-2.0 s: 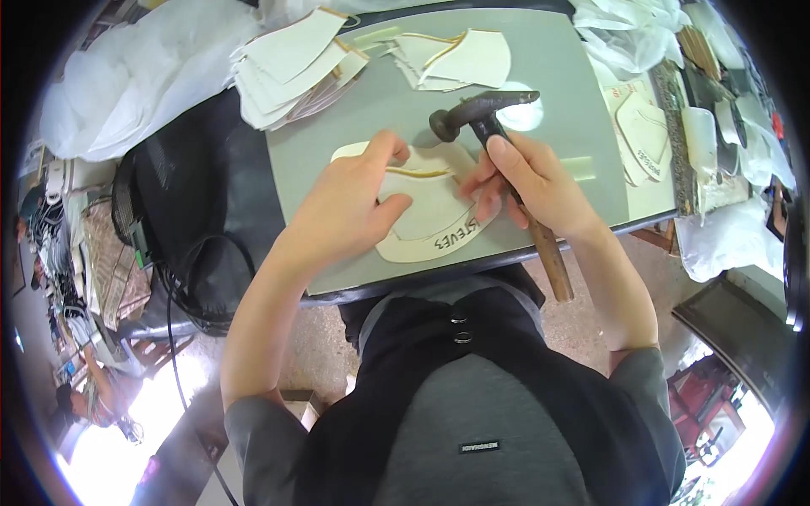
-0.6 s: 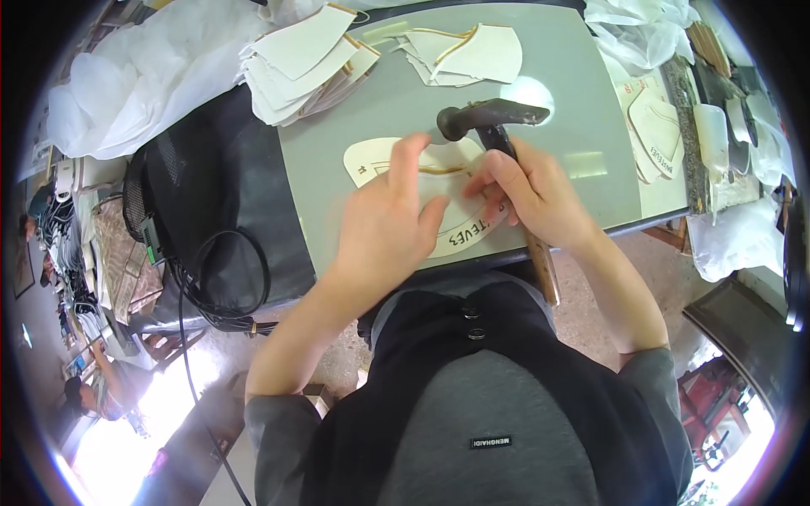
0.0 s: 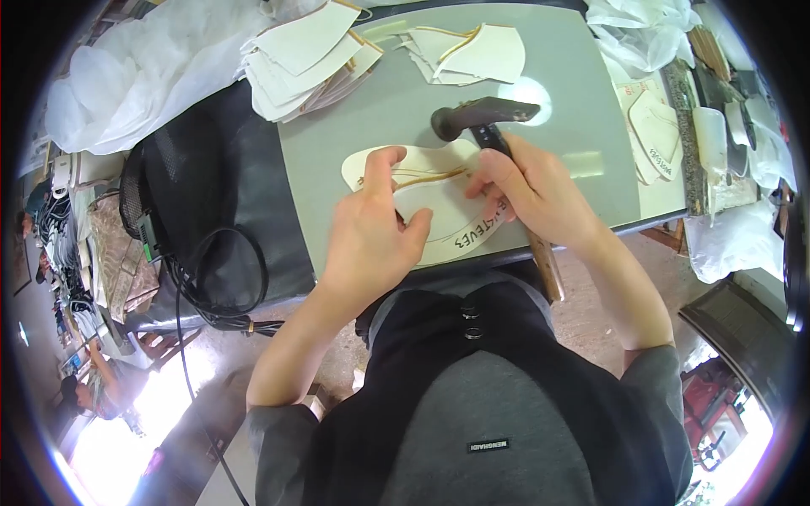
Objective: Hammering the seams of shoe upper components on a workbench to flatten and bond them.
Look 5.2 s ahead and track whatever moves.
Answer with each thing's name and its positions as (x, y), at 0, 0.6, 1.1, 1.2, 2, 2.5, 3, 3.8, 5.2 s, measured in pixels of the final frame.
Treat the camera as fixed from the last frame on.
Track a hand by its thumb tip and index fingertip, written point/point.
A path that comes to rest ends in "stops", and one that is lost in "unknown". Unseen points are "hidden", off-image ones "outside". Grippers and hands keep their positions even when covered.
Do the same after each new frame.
cobbler's hammer with wooden handle: (496, 145) (517, 196) (521, 198) (527, 191) (513, 212) (495, 205) (496, 200) (474, 205) (508, 192)
cream card template with handwriting: (437, 209) (437, 209) (437, 209) (437, 209) (437, 209) (437, 209) (437, 209) (418, 210) (423, 209)
white shoe upper piece: (437, 202) (444, 201) (453, 205) (456, 202) (444, 207) (434, 208) (433, 208) (427, 208) (428, 213)
left hand: (422, 213)/(395, 157) (428, 195)/(433, 168) (432, 201)/(450, 188) (432, 204)/(450, 187) (415, 207)/(436, 188) (397, 206)/(418, 185) (400, 211)/(417, 183) (394, 205)/(412, 182) (389, 203)/(402, 186)
right hand: (479, 153)/(484, 173) (503, 209)/(536, 210) (507, 214)/(538, 212) (508, 211)/(540, 208) (490, 220)/(524, 214) (487, 222)/(518, 215) (488, 216)/(512, 205) (467, 220)/(505, 214) (495, 209)/(528, 204)

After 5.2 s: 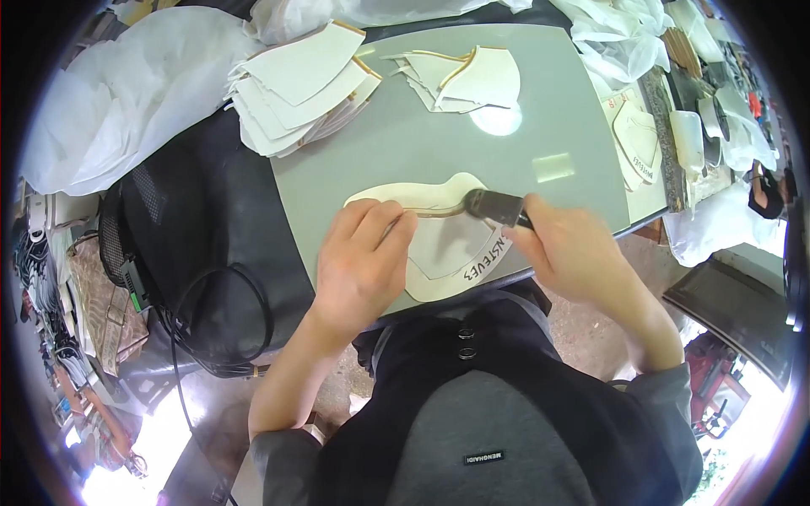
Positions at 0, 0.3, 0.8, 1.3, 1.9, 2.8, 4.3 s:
cobbler's hammer with wooden handle: (519, 216) (516, 192) (470, 231) (470, 231) (461, 234) (443, 234) (518, 201)
left hand: (399, 233)/(414, 216) (402, 236)/(414, 218) (407, 250)/(412, 223) (394, 245)/(396, 220) (396, 250)/(400, 225) (395, 256)/(393, 231) (383, 239)/(382, 214)
right hand: (509, 235)/(538, 226) (506, 216)/(536, 214) (469, 244)/(504, 232) (472, 240)/(507, 229) (462, 248)/(496, 237) (443, 247)/(482, 232) (510, 220)/(539, 207)

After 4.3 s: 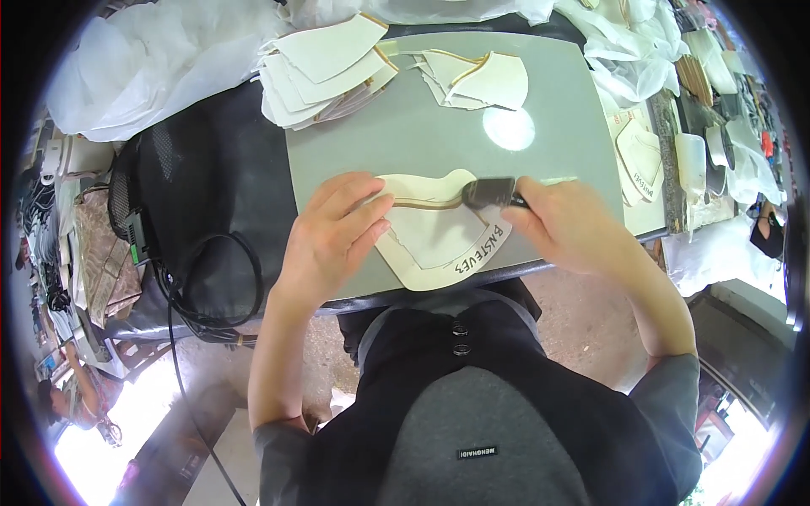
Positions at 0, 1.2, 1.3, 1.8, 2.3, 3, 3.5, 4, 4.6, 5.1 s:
cobbler's hammer with wooden handle: (513, 196) (539, 145) (544, 144) (551, 148) stops
white shoe upper piece: (433, 231) (465, 228) (474, 232) (470, 246) (469, 230) (461, 191) (470, 215) (431, 224) stops
left hand: (381, 222)/(383, 197) (419, 201)/(395, 159) (436, 200)/(419, 155) (461, 162)/(430, 199) (433, 135)/(423, 159) (442, 147)/(437, 155) (425, 190)/(427, 191) (393, 202)/(379, 188) (393, 201)/(382, 187) (401, 217)/(392, 190)
right hand: (504, 215)/(535, 208) (528, 149)/(551, 132) (527, 151)/(553, 111) (460, 208)/(468, 210) (467, 182)/(456, 180) (511, 144)/(477, 147) (536, 175)/(526, 172) (484, 224)/(492, 203) (478, 235)/(461, 212) (478, 242)/(459, 219)

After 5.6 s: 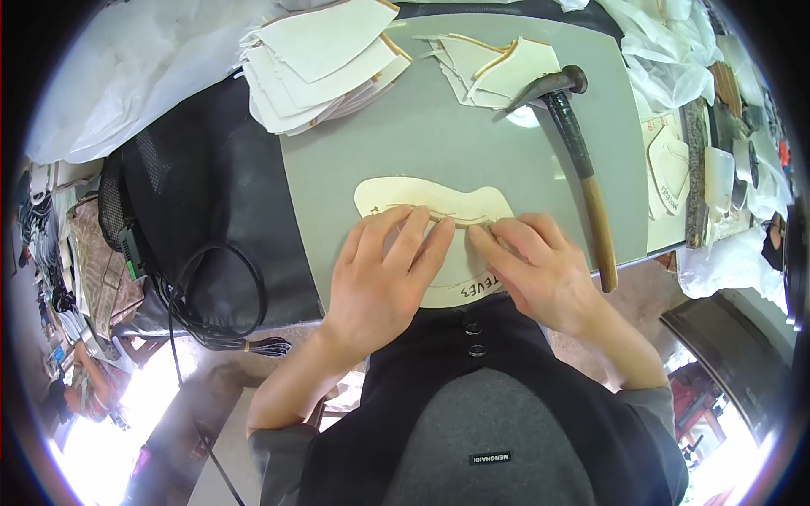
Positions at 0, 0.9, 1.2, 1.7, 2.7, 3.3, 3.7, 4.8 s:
cobbler's hammer with wooden handle: (580, 158) (592, 145) (638, 205) (543, 242) (480, 218) (478, 211) (575, 250) (583, 182)
cream card template with handwriting: (453, 247) (453, 247) (453, 247) (442, 250) (435, 248) (436, 246) (451, 252) (451, 252)
left hand: (418, 260)/(440, 222) (424, 266)/(450, 230) (423, 267)/(442, 235) (419, 268)/(427, 245) (423, 257)/(395, 228) (424, 257)/(372, 201) (417, 253)/(376, 196) (427, 272)/(406, 245)
right hand: (503, 264)/(477, 230) (591, 165)/(596, 132) (604, 221)/(607, 200) (530, 269)/(561, 259) (501, 231)/(535, 221) (491, 227)/(523, 211) (556, 266)/(581, 254) (472, 276)/(508, 198)

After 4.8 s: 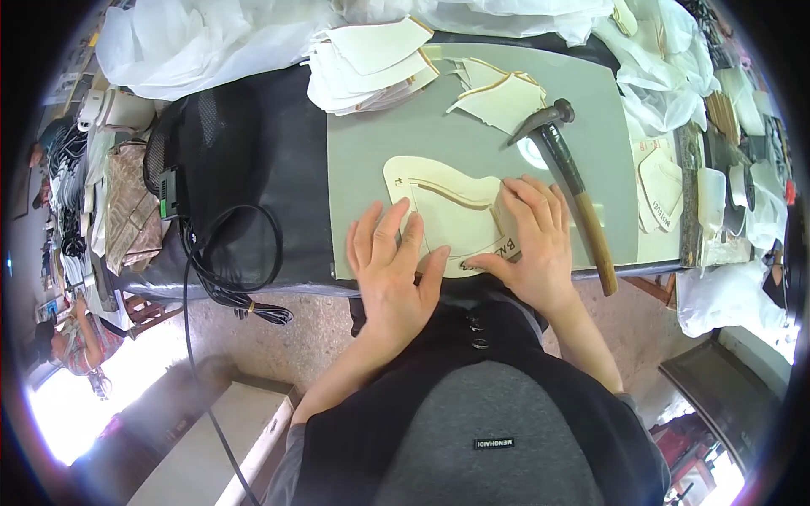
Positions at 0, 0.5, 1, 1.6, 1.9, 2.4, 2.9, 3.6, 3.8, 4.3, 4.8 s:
cobbler's hammer with wooden handle: (573, 181) (573, 181) (560, 155) (586, 164) (541, 195) (539, 197) (510, 194) (535, 236) (534, 233) (538, 236) (543, 235)
white shoe upper piece: (452, 225) (467, 235) (380, 39) (371, 40) stops
white shoe upper piece: (506, 101) (506, 101) (506, 101) (495, 107) (454, 218) (453, 221) (449, 220) (460, 221) (462, 222) (472, 227) (481, 232)
left hand: (434, 249)/(419, 220) (439, 219)/(409, 200) (438, 81)/(405, 37) (470, 101)/(457, 79) (433, 215)/(429, 181) (434, 215)/(429, 182) (437, 223)/(417, 179) (439, 227)/(431, 184) (445, 218)/(445, 189) (458, 211)/(464, 198) (457, 229)/(470, 216)
right hand: (474, 259)/(509, 190) (465, 253)/(509, 186) (528, 201)/(566, 156) (579, 178)/(590, 156) (534, 199)/(530, 214) (524, 199)/(527, 218) (495, 201)/(497, 215) (529, 247)/(558, 246) stops

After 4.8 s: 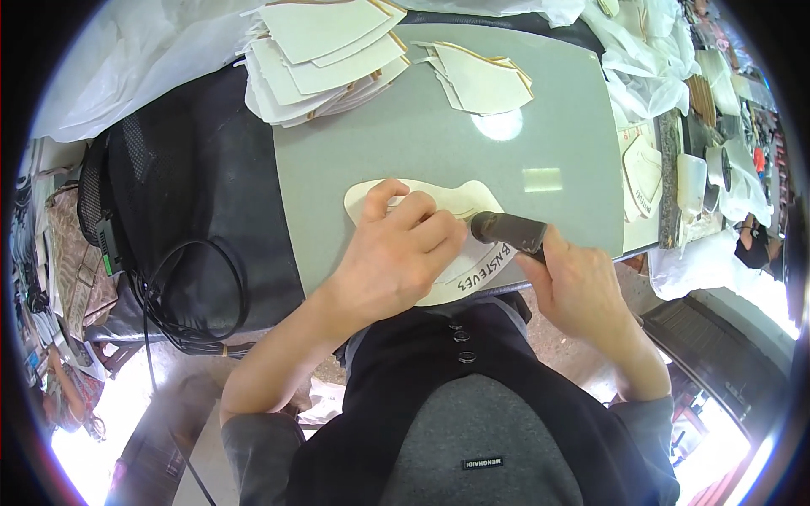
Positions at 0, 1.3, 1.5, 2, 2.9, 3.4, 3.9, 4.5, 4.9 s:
cobbler's hammer with wooden handle: (529, 240) (508, 242) (509, 242) (492, 244) (486, 236) (475, 228) (467, 225) (456, 225) (469, 218)
cream card template with handwriting: (461, 258) (461, 258) (461, 258) (439, 253) (429, 251) (428, 249) stops
white shoe upper piece: (466, 249) (449, 253) (444, 251) (439, 253) (432, 250) (431, 250) stops
left hand: (438, 247)/(453, 233) (410, 242)/(438, 225) (402, 241)/(427, 223) (397, 240)/(424, 217) (387, 239)/(406, 217) (386, 239)/(401, 218) (386, 237)/(397, 217) (389, 238)/(388, 219) (386, 223)/(385, 215)
right hand: (516, 258)/(549, 257) (503, 255)/(536, 252) (501, 256)/(535, 253) (487, 258)/(523, 252) (479, 254)/(513, 248) (470, 245)/(505, 238) (461, 243)/(500, 236) (457, 238)/(494, 231) (464, 235)/(500, 228)

